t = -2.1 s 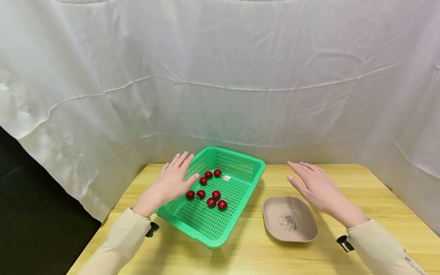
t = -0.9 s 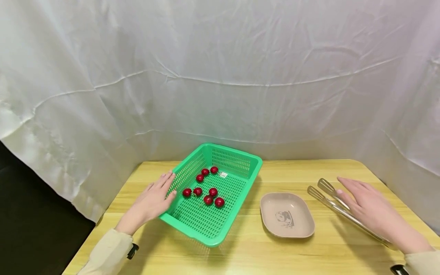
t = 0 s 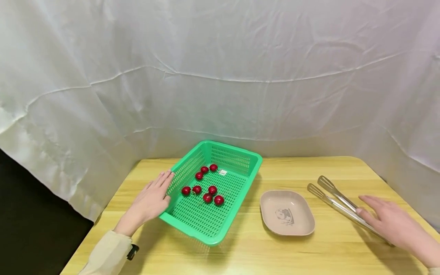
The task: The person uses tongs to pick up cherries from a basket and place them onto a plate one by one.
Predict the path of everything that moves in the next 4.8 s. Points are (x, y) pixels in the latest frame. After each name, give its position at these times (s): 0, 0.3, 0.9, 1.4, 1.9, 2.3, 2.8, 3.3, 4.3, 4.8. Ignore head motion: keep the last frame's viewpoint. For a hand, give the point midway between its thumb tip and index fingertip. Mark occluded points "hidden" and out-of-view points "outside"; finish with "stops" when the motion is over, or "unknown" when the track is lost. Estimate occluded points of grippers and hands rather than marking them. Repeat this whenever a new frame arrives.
metal tongs: (344, 207) (344, 207) (343, 205) (341, 199) (338, 193) (330, 183) (313, 171) (290, 163) (247, 161) (238, 160)
right hand: (358, 203) (351, 208) (342, 206) (344, 201) (337, 192) (331, 185) (314, 171) (292, 163) (250, 162) (239, 161)

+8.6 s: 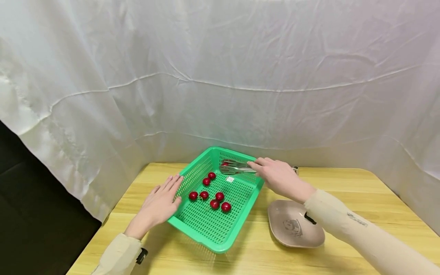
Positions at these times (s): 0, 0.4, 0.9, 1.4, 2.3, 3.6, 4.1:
metal tongs: (252, 168) (259, 169) (270, 171) (285, 179) (313, 195) (315, 213) (313, 208)
red cherry: (225, 165) (230, 165) (239, 166) (252, 172) (276, 187) (279, 215) (279, 223)
right hand: (254, 170) (261, 171) (272, 174) (288, 181) (316, 198) (316, 215) (314, 210)

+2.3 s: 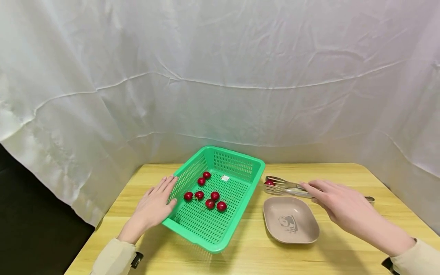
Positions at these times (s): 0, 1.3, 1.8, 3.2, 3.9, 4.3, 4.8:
metal tongs: (307, 191) (309, 209) (307, 204) (281, 177) (254, 177) (243, 179) (236, 183)
red cherry: (270, 184) (274, 212) (274, 220) stops
right hand: (309, 194) (310, 211) (308, 206) (283, 179) (255, 178) (245, 179) (237, 184)

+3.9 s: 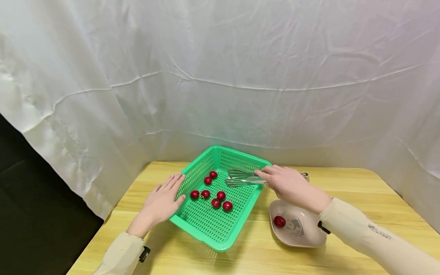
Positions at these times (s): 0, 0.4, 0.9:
metal tongs: (261, 178) (250, 179) (242, 183)
right hand: (262, 179) (252, 180) (244, 185)

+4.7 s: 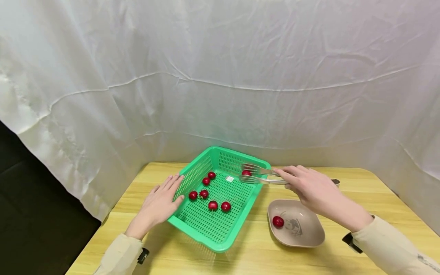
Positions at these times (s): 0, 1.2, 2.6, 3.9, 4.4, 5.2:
metal tongs: (280, 177) (317, 206) (320, 212) (309, 186) (289, 180) (260, 179)
red cherry: (246, 175) (280, 197) (283, 216) stops
right hand: (281, 179) (316, 207) (320, 213) (308, 188) (289, 181) (261, 179)

